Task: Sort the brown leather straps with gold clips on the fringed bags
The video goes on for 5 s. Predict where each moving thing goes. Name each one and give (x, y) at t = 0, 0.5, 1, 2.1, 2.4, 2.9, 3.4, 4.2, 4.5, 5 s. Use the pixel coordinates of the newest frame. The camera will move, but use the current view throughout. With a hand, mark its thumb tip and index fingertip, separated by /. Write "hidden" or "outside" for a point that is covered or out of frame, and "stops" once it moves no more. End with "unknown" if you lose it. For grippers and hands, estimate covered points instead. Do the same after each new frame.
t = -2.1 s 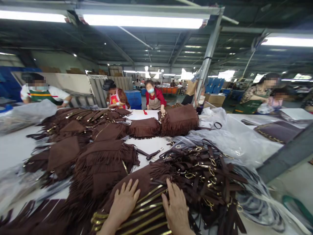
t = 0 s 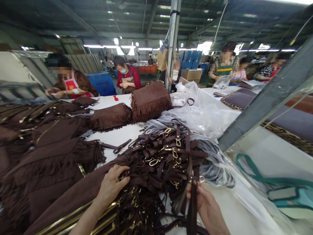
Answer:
brown leather strap with gold clips: (194, 199) (142, 185) (134, 182) (133, 181) (149, 172) (143, 176) (135, 169) (134, 160) (124, 142) (123, 154)
left hand: (128, 176)/(130, 171) (125, 170)/(131, 173) (126, 173)/(125, 182) (125, 174)/(123, 180) (124, 179)/(129, 173) (121, 177)/(127, 169) (124, 170)/(129, 169) (124, 171)/(125, 167) (120, 174)/(130, 169) (116, 172)/(126, 171)
right hand: (197, 184)/(191, 185) (141, 176)/(133, 184) (129, 179)/(129, 178) (131, 178)/(128, 178) (144, 171)/(144, 175) (142, 175)/(140, 179) (134, 167)/(132, 169) (133, 162)/(131, 161) (116, 158)/(111, 160) (129, 179)/(123, 177)

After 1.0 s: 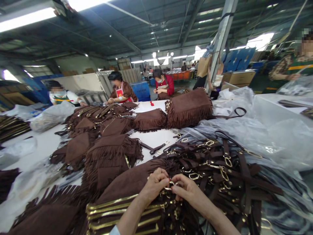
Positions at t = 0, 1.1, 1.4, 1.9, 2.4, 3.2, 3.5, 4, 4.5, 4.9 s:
brown leather strap with gold clips: (175, 191) (172, 189) (188, 185) (181, 188) (172, 176) (172, 167) (164, 146) (161, 157) stops
brown leather strap with gold clips: hidden hidden hidden hidden hidden hidden hidden hidden (240, 221) (241, 231)
left hand: (169, 179)/(168, 188) (167, 179)/(166, 185) (166, 184)/(170, 179) (163, 181)/(168, 175) (165, 175)/(169, 175) (165, 176)/(166, 172) (163, 177)/(171, 175) (158, 174)/(166, 176) (166, 181)/(165, 183) (170, 182)/(167, 183)
right hand: (173, 186)/(171, 185) (172, 186)/(169, 184) (186, 183)/(184, 187) (183, 187)/(180, 190) (175, 175)/(172, 176) (174, 170)/(172, 167) (160, 160)/(155, 161) (169, 185)/(164, 181) (168, 181)/(166, 181) (251, 219)/(245, 218)

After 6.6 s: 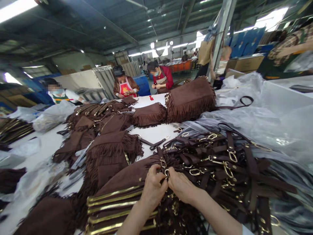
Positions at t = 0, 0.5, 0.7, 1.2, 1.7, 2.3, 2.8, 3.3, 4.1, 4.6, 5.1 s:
brown leather strap with gold clips: (171, 179) (174, 186) (173, 171) (173, 166) (196, 172) stops
brown leather strap with gold clips: hidden hidden hidden hidden hidden (245, 220) outside (204, 225) outside (187, 234) (185, 198)
left hand: (163, 179)/(168, 179) (163, 181)/(166, 181) (162, 180)/(163, 177) (157, 181)/(162, 179) (166, 199)/(166, 187) (168, 190)/(165, 188) outside outside/(210, 227) (190, 210)/(188, 232) (185, 209)/(183, 229) (165, 189)/(166, 190)
right hand: (172, 179)/(168, 178) (175, 187)/(172, 185) (171, 173)/(168, 169) (168, 161)/(163, 161) (172, 191)/(162, 189) (254, 208)/(263, 207) outside (208, 225)/(201, 215) outside/(180, 216) (189, 229)/(181, 216) (184, 194)/(179, 188)

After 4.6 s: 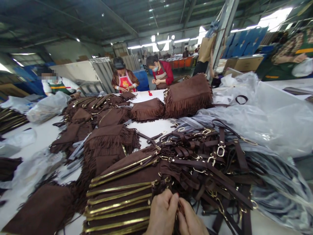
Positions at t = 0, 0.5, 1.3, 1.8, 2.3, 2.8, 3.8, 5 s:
brown leather strap with gold clips: (177, 212) (177, 184) (164, 176) (163, 160) (167, 148) stops
brown leather strap with gold clips: hidden hidden hidden hidden hidden hidden (210, 166) (179, 212)
left hand: (176, 193)/(174, 209) (159, 177)/(161, 177) (160, 178)/(164, 177) (160, 182)/(161, 178) (158, 175)/(163, 172) (159, 174)/(164, 176) (163, 182)/(169, 179) (183, 193)/(180, 206)
right hand: (179, 209)/(173, 199) (177, 181)/(172, 175) (170, 175)/(163, 170) (167, 158)/(164, 161) (185, 189)/(176, 177) (202, 166)/(197, 157) (209, 159)/(207, 157) (187, 213)/(178, 203)

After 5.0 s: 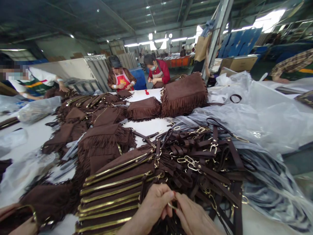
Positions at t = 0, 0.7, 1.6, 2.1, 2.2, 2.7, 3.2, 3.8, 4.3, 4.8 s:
brown leather strap with gold clips: (174, 209) (177, 198) (174, 187) (171, 176) (170, 175) (176, 172) (170, 157) (187, 173) stops
brown leather strap with gold clips: hidden hidden hidden hidden hidden hidden hidden hidden (211, 185) (207, 179)
left hand: (177, 191)/(174, 203) (150, 173)/(150, 170) (164, 175)/(164, 174) (163, 170)/(164, 174) (163, 169)/(164, 174) (163, 174)/(168, 166) (161, 186)/(161, 176) (160, 177)/(159, 171) (161, 178)/(160, 175) (160, 181)/(162, 176)
right hand: (181, 210)/(171, 200) (178, 195)/(174, 193) (175, 185)/(172, 186) (172, 172)/(169, 173) (171, 172)/(168, 172) (174, 171)/(172, 171) (167, 155)/(164, 152) (221, 189)/(218, 178) (197, 170)/(196, 168) (204, 183)/(200, 170)

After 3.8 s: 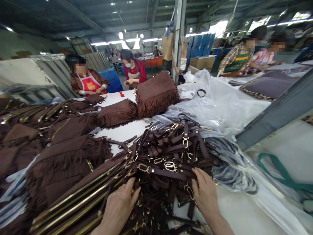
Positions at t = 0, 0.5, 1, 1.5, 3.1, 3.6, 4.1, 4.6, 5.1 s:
stack of brown fringed bags with gold zippers: (90, 202) (90, 202) (90, 202) (90, 202) (90, 202) (90, 202) (90, 202) (90, 202) (85, 218)
brown leather strap with gold clips: hidden (185, 179) (179, 175) (150, 186) (149, 190) (149, 194) (148, 197) (150, 174) (147, 166)
left hand: (135, 187)/(135, 180) (137, 188)/(136, 184) (137, 191)/(138, 184) (140, 191)/(141, 184) (138, 189)/(139, 187) (142, 188)/(140, 188) (139, 189)/(141, 191) (120, 226)/(132, 210) (129, 201)/(128, 190)
right hand: (194, 179)/(191, 170) (173, 168)/(171, 165) (176, 181)/(172, 169) (147, 188)/(142, 183) (146, 191)/(141, 184) unknown

